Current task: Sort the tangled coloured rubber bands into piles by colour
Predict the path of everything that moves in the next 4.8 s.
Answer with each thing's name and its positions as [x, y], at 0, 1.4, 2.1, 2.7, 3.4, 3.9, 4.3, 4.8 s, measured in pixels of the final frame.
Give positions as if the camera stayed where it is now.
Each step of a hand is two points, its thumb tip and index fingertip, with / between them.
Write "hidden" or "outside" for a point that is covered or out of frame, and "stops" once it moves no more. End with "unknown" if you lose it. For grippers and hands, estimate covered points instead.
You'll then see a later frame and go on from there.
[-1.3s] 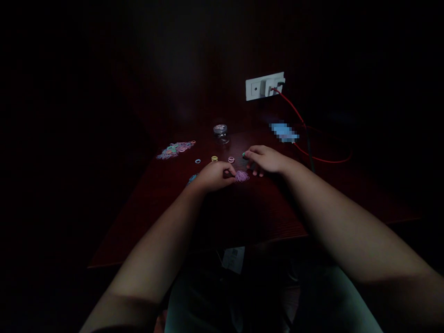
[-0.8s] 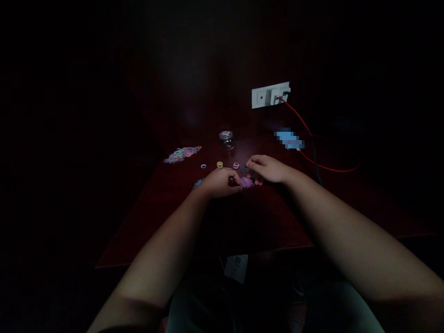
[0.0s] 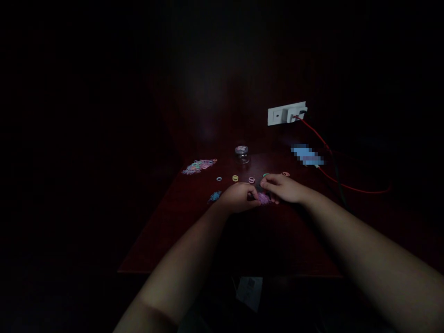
pink rubber band: hidden hidden hidden [192, 170] [202, 169] [259, 175] [261, 178] [260, 183]
left hand: [260, 204]/[257, 201] [195, 173]/[193, 173] [194, 174]/[192, 175] [194, 171]/[192, 174] [201, 172]/[201, 172] [256, 177]/[256, 175] [257, 181]/[257, 179] [258, 183]/[258, 181]
right hand: [259, 184]/[263, 189] [258, 185]/[258, 186] [257, 184]/[256, 183] [259, 184]/[258, 183] [259, 181]/[258, 183] [269, 170]/[268, 175] [268, 183]/[264, 181] [263, 185]/[263, 185]

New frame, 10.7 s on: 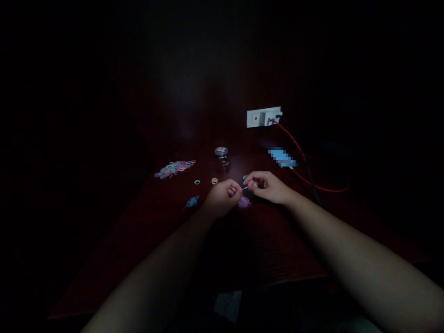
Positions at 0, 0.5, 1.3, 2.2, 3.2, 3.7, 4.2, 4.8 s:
pink rubber band: [245, 189] [245, 188] [274, 192] [271, 191] hidden hidden hidden hidden
left hand: [242, 193]/[241, 193] [241, 192]/[241, 193] [239, 190]/[239, 191] [240, 191]/[240, 191] [236, 189]/[236, 189] [169, 190]/[167, 188] [176, 183]/[173, 180] [177, 177]/[173, 173]
right hand: [247, 190]/[245, 187] [248, 187]/[250, 188] [279, 192]/[281, 193] [274, 191]/[275, 193] [277, 185]/[279, 189] [280, 182]/[290, 187] [279, 183]/[287, 187] [278, 182]/[284, 187]

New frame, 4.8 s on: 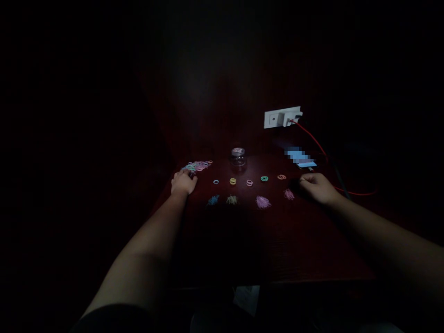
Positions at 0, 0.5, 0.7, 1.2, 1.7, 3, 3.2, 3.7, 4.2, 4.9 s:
pink rubber band: hidden hidden hidden hidden hidden [186, 164] [193, 165] [241, 168] [251, 185] [250, 186]
left hand: [196, 176]/[192, 172] [190, 176]/[191, 172] [188, 175]/[190, 173] [188, 174]/[190, 172] [189, 175]/[187, 168] [186, 164]/[185, 162] [193, 166]/[193, 166] [237, 171]/[238, 169] [247, 186]/[251, 185] [247, 188]/[251, 188]
right hand: [298, 183]/[304, 188] [298, 183]/[303, 188] [299, 183]/[303, 188] [298, 182]/[303, 188] [298, 182]/[304, 188] [301, 182]/[311, 189] [300, 181]/[310, 188] [263, 168]/[264, 171] [252, 184]/[256, 192] [251, 186]/[255, 195]

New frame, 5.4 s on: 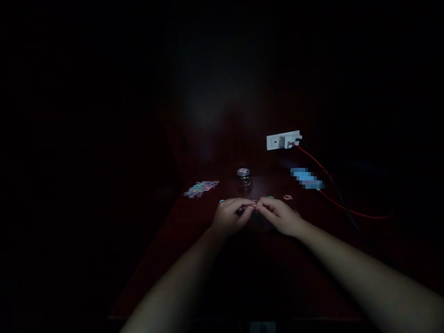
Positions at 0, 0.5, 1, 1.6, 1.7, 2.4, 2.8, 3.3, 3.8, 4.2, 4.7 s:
left hand: [252, 209]/[255, 204] [252, 207]/[255, 203] [252, 209]/[255, 208] [253, 209]/[254, 207] [253, 209]/[254, 207] [252, 210]/[255, 205] [252, 210]/[255, 208] [253, 212]/[255, 208] [253, 212]/[254, 208] [254, 211]/[256, 209] [256, 213]/[256, 213]

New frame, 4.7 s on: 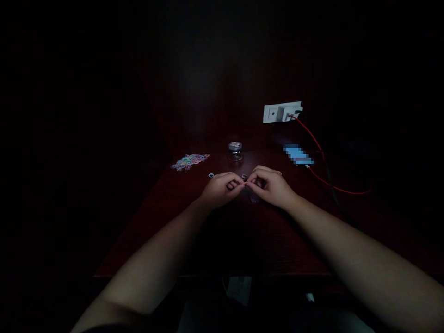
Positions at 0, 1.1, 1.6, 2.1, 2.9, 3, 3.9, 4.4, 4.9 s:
left hand: [243, 187]/[244, 186] [243, 189]/[247, 183] [244, 189]/[248, 183] [244, 187]/[243, 185] [244, 186]/[243, 183] [244, 185]/[242, 182] [243, 185]/[242, 183] [240, 181]/[237, 180] [244, 184]/[240, 185]

